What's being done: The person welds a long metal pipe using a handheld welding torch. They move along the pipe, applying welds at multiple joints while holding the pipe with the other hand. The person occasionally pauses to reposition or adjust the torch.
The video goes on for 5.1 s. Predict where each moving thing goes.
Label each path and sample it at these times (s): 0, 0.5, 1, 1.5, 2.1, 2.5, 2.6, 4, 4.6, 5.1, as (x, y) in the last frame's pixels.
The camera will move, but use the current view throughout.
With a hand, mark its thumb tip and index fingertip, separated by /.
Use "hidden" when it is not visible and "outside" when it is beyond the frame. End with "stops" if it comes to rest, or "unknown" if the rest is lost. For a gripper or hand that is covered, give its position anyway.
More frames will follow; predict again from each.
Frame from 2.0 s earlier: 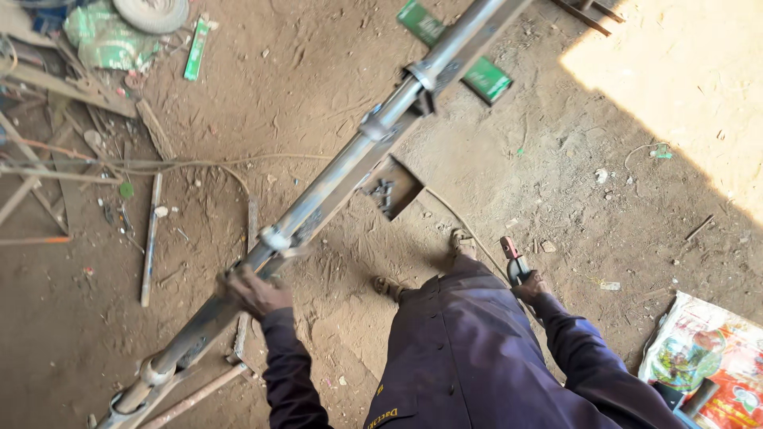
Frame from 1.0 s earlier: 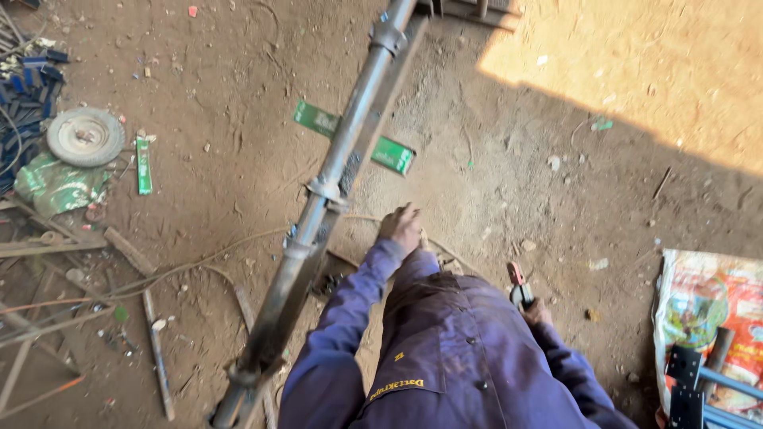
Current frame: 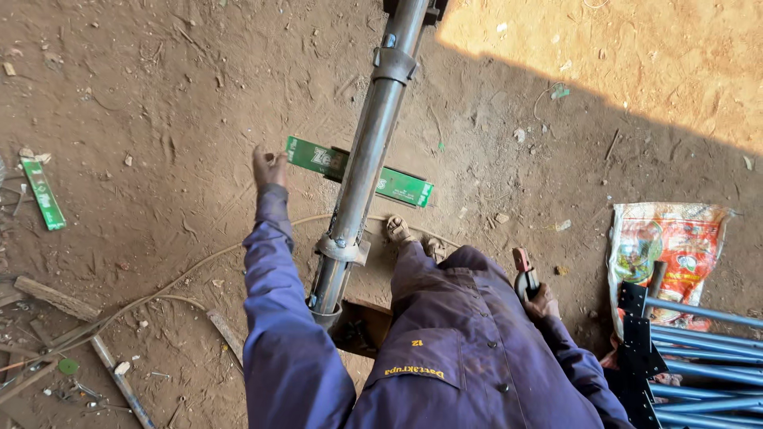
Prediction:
welding electrode holder with red tip: (526, 273) (538, 249) (530, 206) (573, 223) (535, 241) (499, 271) (492, 281) (404, 381) (390, 400) (390, 386)
thin welding rod: hidden hidden hidden (423, 210) (444, 245) hidden hidden outside outside outside
left hand: (290, 140)/(261, 127) (408, 242)/(405, 238) (418, 195)/(420, 195) (453, 200)/(457, 204) (481, 287)/(476, 285) (406, 404)/(407, 404) (397, 423)/(400, 421) (414, 402)/(409, 386) (392, 412)/(388, 401) (366, 427)/(361, 416)
right hand: (507, 286)/(530, 275) (513, 263)/(536, 255) (526, 237)/(533, 187) (557, 249)/(567, 208) (536, 270)/(532, 226) (510, 298)/(492, 257) (504, 305)/(483, 266) (424, 390)/(403, 368) (402, 418)/(395, 390) (403, 405)/(394, 375)

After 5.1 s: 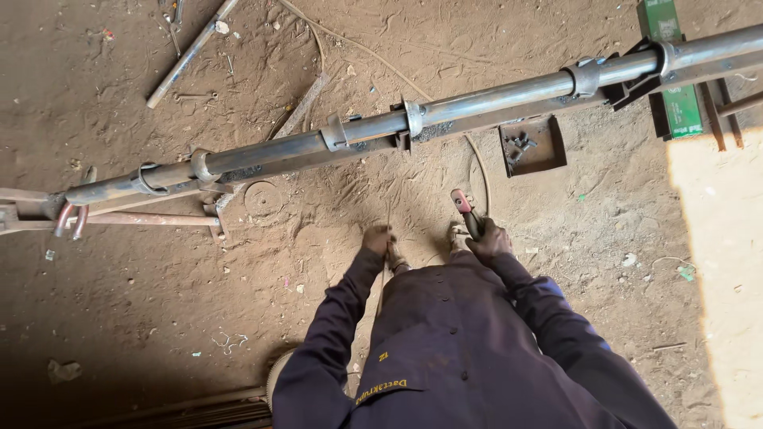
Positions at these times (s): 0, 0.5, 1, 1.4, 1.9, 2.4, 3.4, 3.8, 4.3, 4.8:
welding electrode holder with red tip: (469, 216) (494, 234) (500, 239) (502, 241) (547, 274) (556, 287) (525, 251) (524, 265) (521, 265) (534, 255)
thin welding rod: (386, 254) (394, 229) (399, 222) (405, 219) (509, 237) (506, 246) (469, 216) (481, 213) (469, 216) (454, 203)
left hand: (394, 227)/(396, 219) (410, 232)/(414, 216) (420, 224)/(427, 211) (427, 222)/(437, 210) (473, 198)/(481, 187) (526, 138)/(509, 155) (348, 131)/(345, 112) (352, 122)/(344, 104) (354, 117)/(346, 101) (325, 188)/(324, 191)
right hand: (461, 236)/(478, 216) (497, 259)/(483, 233) (503, 264)/(496, 243) (505, 270)/(509, 248) (533, 292)/(543, 277) (543, 289)/(554, 284) (508, 264)/(523, 255) (499, 275)/(516, 272) (499, 279)/(518, 273) (525, 289)/(541, 240)

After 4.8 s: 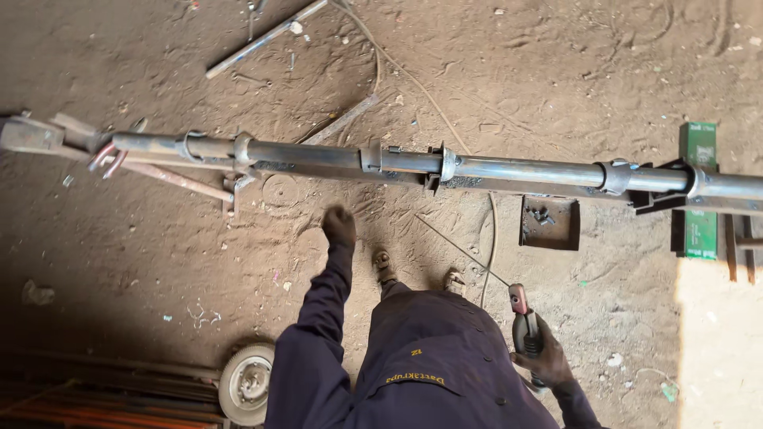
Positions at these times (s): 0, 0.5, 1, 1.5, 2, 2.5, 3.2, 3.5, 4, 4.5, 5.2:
welding electrode holder with red tip: (525, 324) (522, 282) (510, 265) (504, 264) (502, 264) (496, 260) (526, 291) (535, 290) (520, 272) stops
thin welding rod: (463, 250) (452, 214) (443, 201) (444, 202) (442, 200) (436, 200) (440, 223) (448, 212) (443, 192) stops
left hand: (348, 199)/(345, 202) (389, 294)/(375, 285) (386, 324)/(372, 316) (391, 292)/(379, 283) (383, 301)/(371, 292) stops
right hand: (507, 355)/(536, 312) (509, 326)/(539, 265) (500, 310)/(530, 246) (491, 309)/(524, 245) (491, 308)/(526, 245) (483, 301)/(512, 243) (516, 336)/(542, 274) (522, 339)/(549, 274) (505, 317)/(540, 251) stops

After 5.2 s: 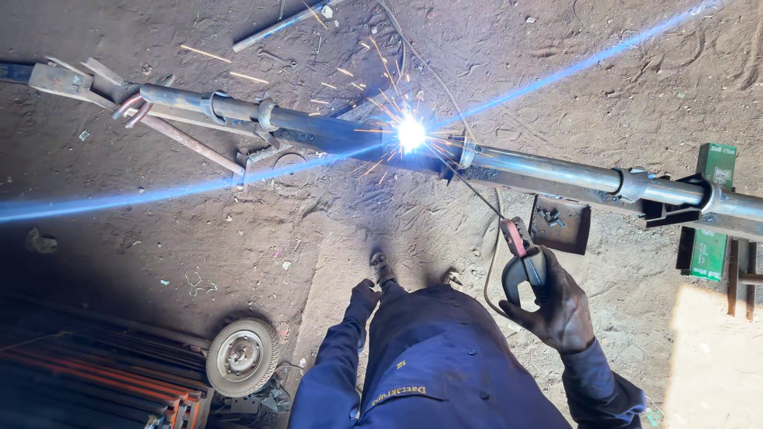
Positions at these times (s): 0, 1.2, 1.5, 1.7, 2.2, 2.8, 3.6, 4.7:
welding electrode holder with red tip: (523, 261) (526, 262) (515, 262) (513, 261) (510, 259) stops
left hand: (388, 288)/(377, 278) (401, 268)/(395, 263) (458, 269)/(459, 258) (484, 286)/(494, 278) (484, 287)/(492, 286) (486, 286)/(489, 283) stops

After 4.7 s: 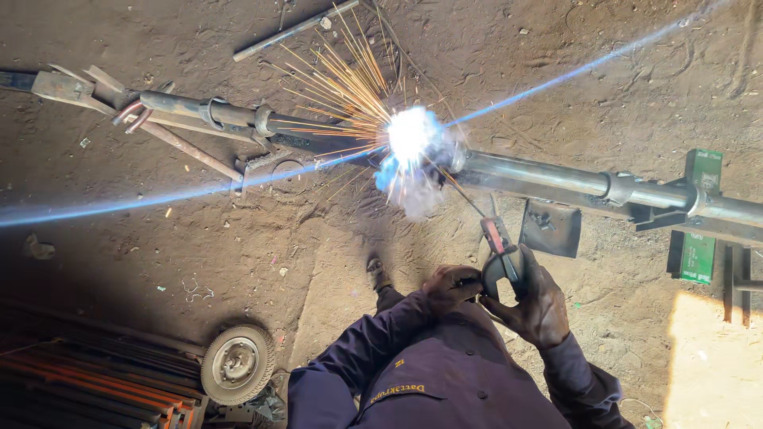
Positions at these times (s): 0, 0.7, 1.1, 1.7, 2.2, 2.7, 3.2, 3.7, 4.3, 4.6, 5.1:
welding electrode holder with red tip: (502, 257) (503, 256) (503, 256) (506, 253) (508, 258) (503, 257) (500, 257) (527, 260) (567, 290) (581, 317) (583, 336)
thin welding rod: (453, 182) (455, 185) (457, 186) (457, 178) (458, 181) (456, 184) (455, 183) (492, 183) (553, 181) (571, 208) (578, 229)
left hand: (479, 288)/(481, 283) (480, 288)/(482, 282) (478, 289)/(481, 285) (483, 285)/(488, 286) (484, 288)/(488, 286) (480, 286)/(485, 277) (478, 286)/(480, 280) (463, 277)/(467, 266) (452, 263)/(453, 256) (492, 247)/(498, 238) (529, 230)/(542, 221)
right hand: (483, 301)/(524, 243) (483, 297)/(524, 243) (485, 298)/(525, 243) (486, 295)/(527, 241) (487, 301)/(529, 245) (483, 298)/(526, 243) (480, 297)/(522, 242) (499, 296)/(547, 251) (534, 311)/(582, 285) (548, 339)/(593, 313) (551, 355)/(600, 334)

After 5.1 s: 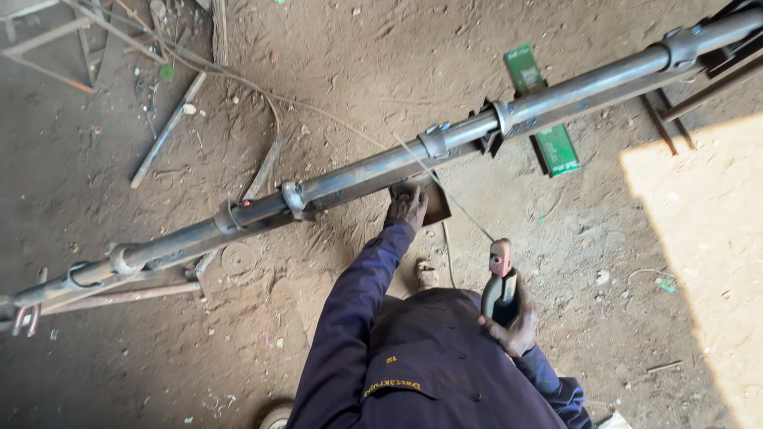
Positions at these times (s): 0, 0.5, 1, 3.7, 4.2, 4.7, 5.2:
welding electrode holder with red tip: (500, 282) (489, 270) (458, 269) (342, 293) (365, 278) (345, 281) (319, 276)
thin welding rod: (444, 187) (430, 188) (391, 199) (346, 193) (315, 202) (290, 209) (264, 206)
left hand: (421, 204)/(429, 187) (422, 209)/(423, 205) (370, 260)/(369, 256) (334, 186)/(338, 179) (254, 224)/(262, 223) (266, 298)/(262, 285) (205, 284)/(204, 276)
right hand: (479, 318)/(515, 271) (472, 308)/(504, 259) (450, 305)/(469, 253) (308, 315)/(365, 293) (343, 306)/(376, 268) (330, 315)/(352, 269) (305, 308)/(328, 262)

